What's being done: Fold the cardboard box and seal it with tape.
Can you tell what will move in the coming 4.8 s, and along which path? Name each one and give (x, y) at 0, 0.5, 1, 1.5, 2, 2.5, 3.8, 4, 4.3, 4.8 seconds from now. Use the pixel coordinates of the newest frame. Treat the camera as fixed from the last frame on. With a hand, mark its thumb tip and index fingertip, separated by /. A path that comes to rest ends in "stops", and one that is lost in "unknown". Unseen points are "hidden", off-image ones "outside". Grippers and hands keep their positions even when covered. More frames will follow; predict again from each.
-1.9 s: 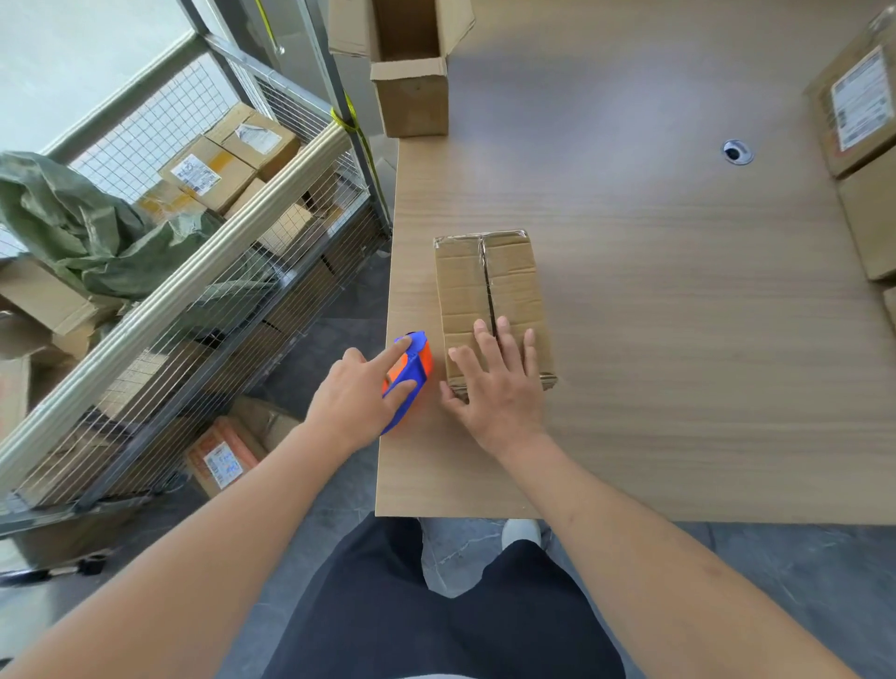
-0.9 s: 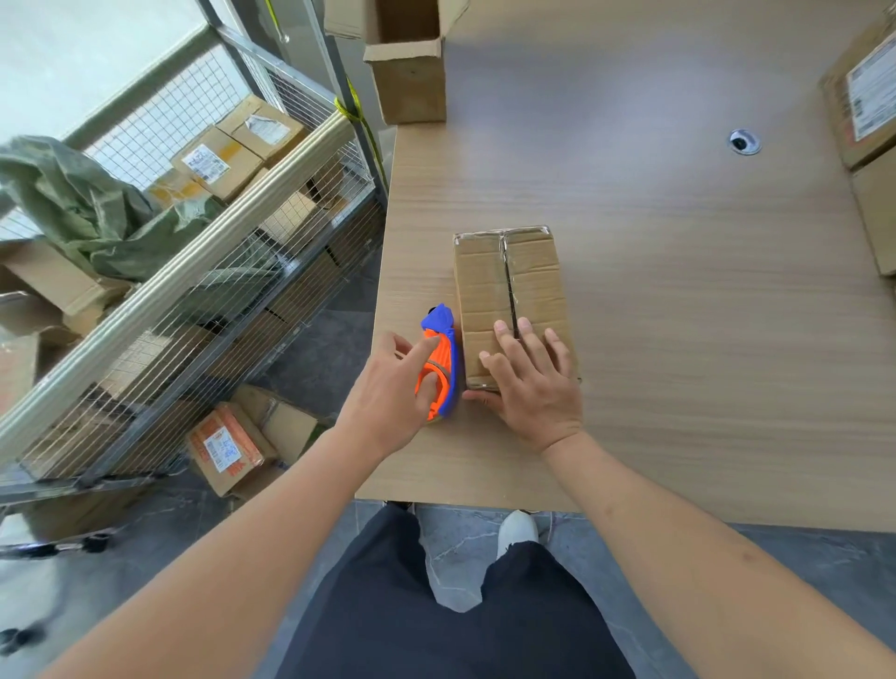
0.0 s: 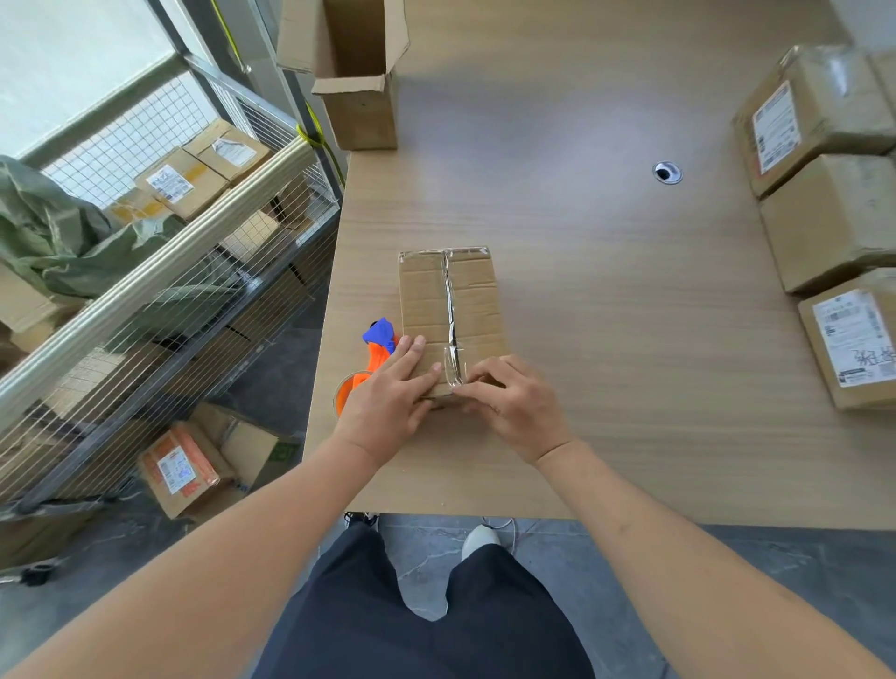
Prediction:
small taped cardboard box: (452, 322) (452, 322) (452, 322) (451, 326) (454, 326) (485, 325) (492, 330) (492, 330) (477, 319) (470, 321)
left hand: (424, 408)/(437, 378) (416, 406)/(440, 369) (460, 399)/(446, 378) (408, 399)/(448, 363) (422, 397)/(448, 361) (432, 380)/(477, 360) (453, 406)/(460, 354) (457, 402)/(463, 353) (427, 390)/(459, 350) (414, 389)/(441, 366)
right hand: (471, 398)/(464, 388) (493, 390)/(500, 396) (500, 392)/(509, 393) (488, 401)/(497, 389) (490, 394)/(464, 363) (457, 412)/(509, 341) (463, 420)/(473, 347) (466, 414)/(480, 354) (491, 418)/(478, 353) (489, 409)/(474, 347)

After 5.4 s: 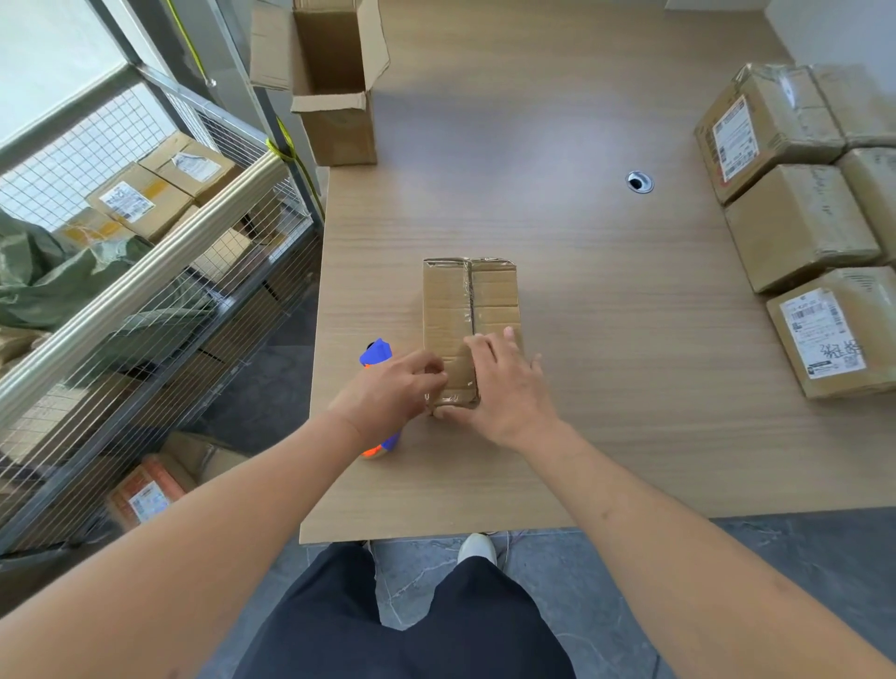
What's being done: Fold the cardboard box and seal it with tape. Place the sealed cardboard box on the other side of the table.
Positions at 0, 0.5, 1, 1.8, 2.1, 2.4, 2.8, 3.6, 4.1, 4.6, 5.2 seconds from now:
small taped cardboard box: (472, 332) (472, 330) (491, 288) (768, 49) outside outside outside (811, 141) (690, 147) (685, 146) (683, 150)
left hand: (415, 396)/(434, 383) (389, 357)/(396, 314) (400, 282)/(408, 225) outside outside (860, 82)/outside (862, 153)/(857, 89) (777, 129)/(759, 100) (664, 133)/(656, 115) (663, 141)/(653, 126) (751, 83)/(720, 61)
right hand: (437, 412)/(470, 338) (414, 378)/(467, 330) (425, 317)/(490, 263) (741, 48)/outside outside outside outside (831, 140)/(847, 104) (682, 143)/(701, 130) (674, 143)/(697, 127) (788, 87)/(782, 67)

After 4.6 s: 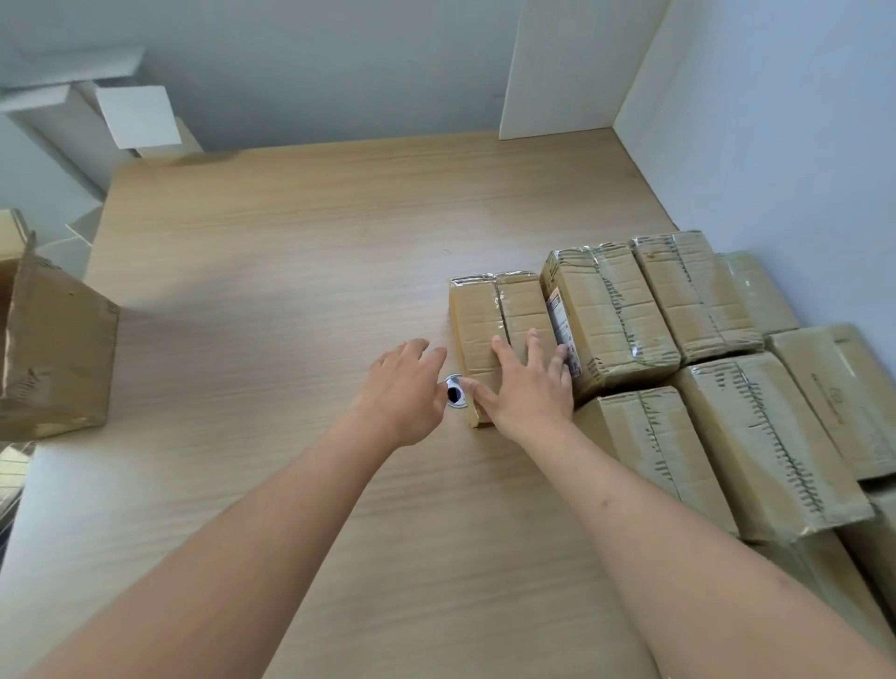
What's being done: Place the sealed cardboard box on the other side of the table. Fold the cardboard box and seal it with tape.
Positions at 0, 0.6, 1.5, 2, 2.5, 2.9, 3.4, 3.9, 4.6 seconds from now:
cardboard box with flaps: (49, 343) (49, 343) (49, 343) (49, 343) (49, 343) (26, 324) (68, 367) (120, 503) outside
left hand: (441, 381)/(438, 349) (402, 485)/(379, 417) outside outside outside outside outside outside outside
right hand: (460, 377)/(500, 335) (468, 475)/(489, 395) outside outside outside outside outside outside/(3, 677) outside

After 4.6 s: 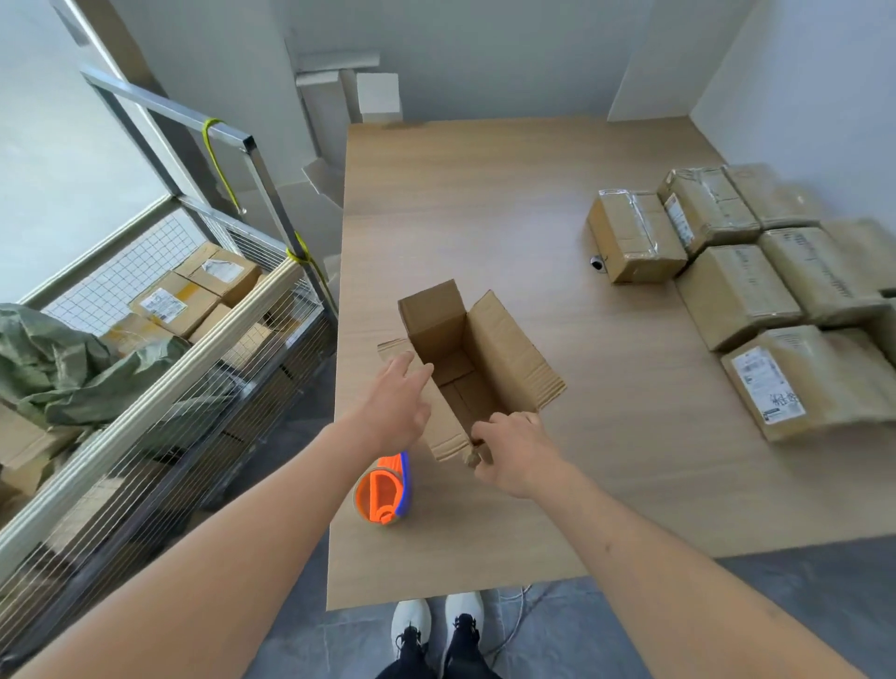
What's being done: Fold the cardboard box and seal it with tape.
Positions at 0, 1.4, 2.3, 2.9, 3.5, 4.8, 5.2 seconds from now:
cardboard box with flaps: (468, 375) (507, 391) (492, 402) (471, 429) (426, 468) (435, 474) (435, 474)
blue and orange tape dispenser: (385, 483) (385, 483) (387, 459) (370, 412) (408, 444) stops
left hand: (426, 393)/(429, 355) (487, 434)/(468, 384) (414, 465)/(377, 450) (376, 452)/(342, 383) (368, 460)/(414, 388) (412, 466)/(434, 415) (407, 462)/(434, 416)
right hand: (477, 462)/(477, 447) (546, 379)/(541, 358) (510, 394)/(506, 371) (485, 420)/(478, 400) (493, 445)/(464, 406) (546, 448)/(543, 455) (524, 464)/(524, 471)

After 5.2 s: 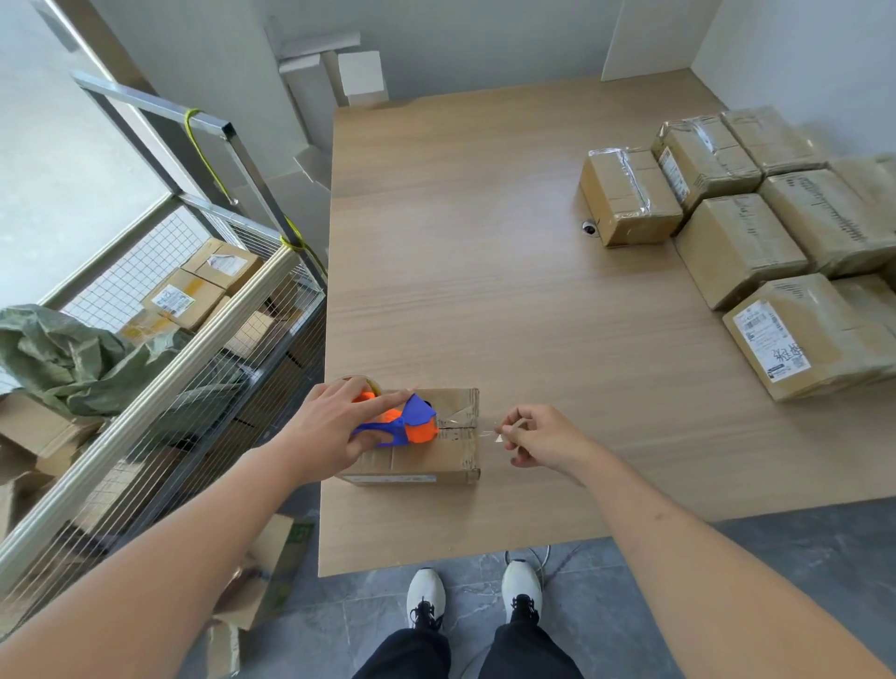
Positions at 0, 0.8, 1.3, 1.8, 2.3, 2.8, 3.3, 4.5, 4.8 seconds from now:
cardboard box with flaps: (410, 438) (409, 437) (384, 441) (386, 440) (440, 439) (442, 438) (436, 434) (428, 390) (428, 390)
blue and orange tape dispenser: (392, 419) (390, 420) (362, 432) (252, 452) (315, 475) (299, 491) (311, 511) (393, 503) (404, 505)
left hand: (381, 429)/(406, 382) (387, 428)/(408, 385) (385, 413)/(416, 390) (277, 435)/(308, 420) (338, 456)/(360, 439) (319, 473)/(342, 454) (334, 477)/(354, 471) (385, 499)/(413, 435) (396, 491)/(420, 436)
right hand: (505, 429)/(504, 435) (483, 422)/(477, 396) (463, 413)/(457, 380) (462, 410)/(448, 377) (407, 413)/(413, 403) (393, 424)/(414, 402) (386, 455)/(417, 398) (442, 436)/(440, 447) (456, 433)/(451, 446)

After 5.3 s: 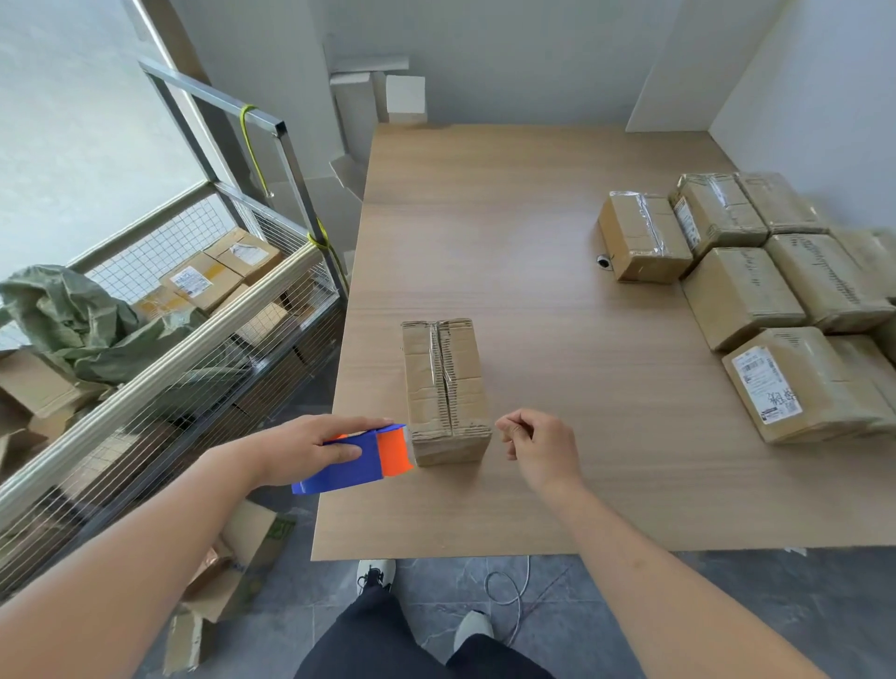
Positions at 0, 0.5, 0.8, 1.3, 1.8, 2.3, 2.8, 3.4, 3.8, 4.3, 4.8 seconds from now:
cardboard box with flaps: (445, 389) (445, 389) (439, 383) (436, 384) (434, 386) (433, 387) (434, 380) (410, 364) (391, 368) (387, 376) (387, 376)
blue and orange tape dispenser: (354, 459) (365, 453) (366, 457) (353, 465) (349, 465) (336, 462) (312, 416) (294, 389) (303, 408) (319, 428) (336, 458)
left hand: (357, 446)/(386, 419) (369, 439)/(399, 412) (363, 451)/(391, 419) (347, 463)/(373, 428) (349, 449)/(376, 425) (346, 439)/(368, 421) (313, 411)/(330, 372) (295, 386)/(315, 348) (291, 416)/(325, 373) (297, 444)/(338, 397) (326, 454)/(358, 411)
right hand: (505, 425)/(500, 435) (501, 409)/(521, 382) (430, 435)/(425, 394) (433, 438)/(423, 397) (429, 436)/(419, 396) (405, 448)/(416, 402) (487, 426)/(439, 387) (411, 421)/(372, 388) (413, 426)/(382, 399) (366, 412)/(358, 410) (396, 427)/(387, 429)

